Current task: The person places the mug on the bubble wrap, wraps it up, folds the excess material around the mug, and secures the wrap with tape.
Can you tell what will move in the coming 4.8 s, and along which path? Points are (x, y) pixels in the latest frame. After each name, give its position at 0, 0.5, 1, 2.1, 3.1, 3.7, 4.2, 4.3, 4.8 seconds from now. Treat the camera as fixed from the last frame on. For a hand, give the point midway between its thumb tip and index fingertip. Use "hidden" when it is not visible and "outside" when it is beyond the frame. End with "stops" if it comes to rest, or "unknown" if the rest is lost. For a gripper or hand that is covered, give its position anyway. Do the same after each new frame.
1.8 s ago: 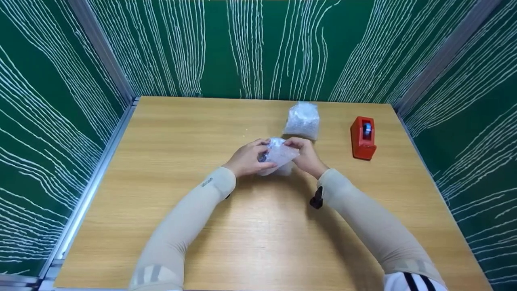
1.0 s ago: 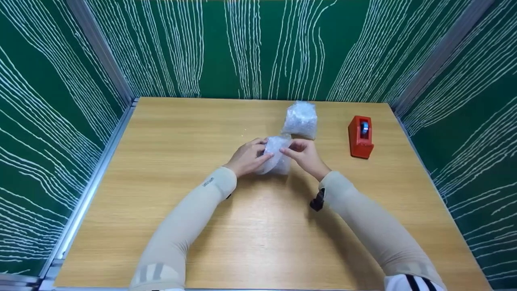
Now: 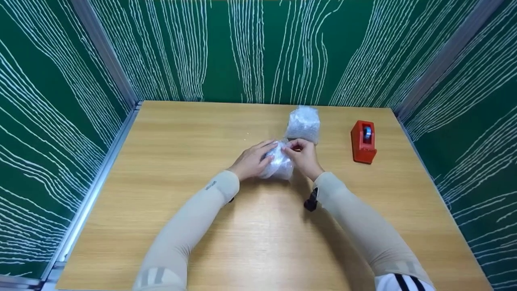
left hand: (287, 149) (290, 152) (291, 152) (291, 157) (297, 164) stops
right hand: (295, 147) (295, 142) (295, 146) (295, 159) (318, 155) (347, 152) (368, 148) (371, 147) (381, 144)

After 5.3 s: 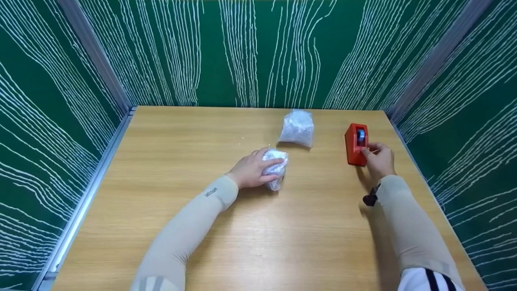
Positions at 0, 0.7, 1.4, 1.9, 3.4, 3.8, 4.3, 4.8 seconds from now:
strip of clear tape: hidden hidden hidden (362, 147) (364, 160) (366, 158) (363, 154) (364, 154)
right hand: (374, 145) (374, 145) (374, 141) (378, 146) (380, 166) (377, 158) (372, 153) (375, 154)

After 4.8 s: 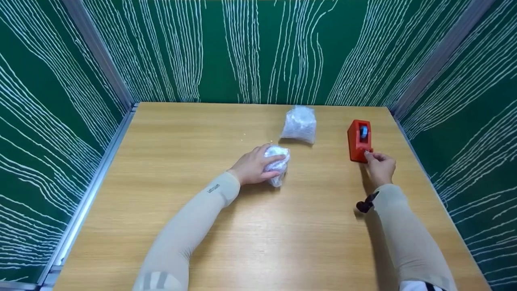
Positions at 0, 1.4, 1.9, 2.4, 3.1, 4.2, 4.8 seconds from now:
strip of clear tape: (367, 150) (356, 148) (335, 145) (312, 143) (284, 141) (280, 147) hidden
left hand: (293, 164) (291, 158) (290, 155) stops
right hand: (377, 151) (356, 146) (337, 144) (319, 145) (298, 146) (291, 145) (292, 148)

